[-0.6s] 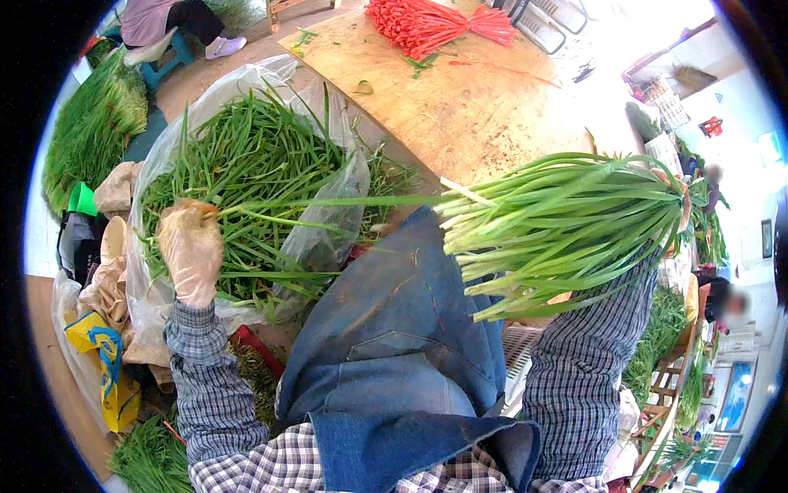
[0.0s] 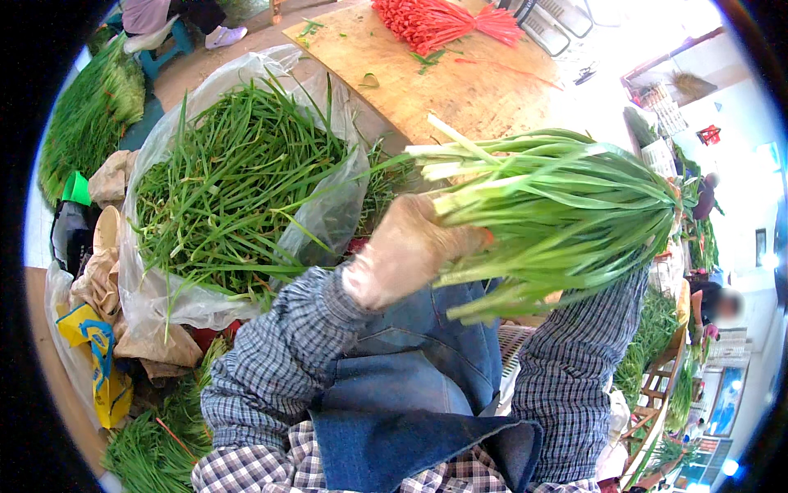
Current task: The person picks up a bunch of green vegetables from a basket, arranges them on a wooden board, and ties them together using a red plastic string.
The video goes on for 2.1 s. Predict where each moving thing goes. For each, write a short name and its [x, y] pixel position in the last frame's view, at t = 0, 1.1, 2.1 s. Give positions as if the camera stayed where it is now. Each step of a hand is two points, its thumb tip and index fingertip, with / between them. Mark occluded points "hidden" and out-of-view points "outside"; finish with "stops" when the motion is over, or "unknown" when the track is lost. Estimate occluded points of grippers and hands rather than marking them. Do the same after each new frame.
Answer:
tied bunch of green chives: [554, 212] [528, 202] [537, 217]
left hand: [489, 241]/[489, 224] [449, 209]/[466, 199] [462, 254]/[470, 225]

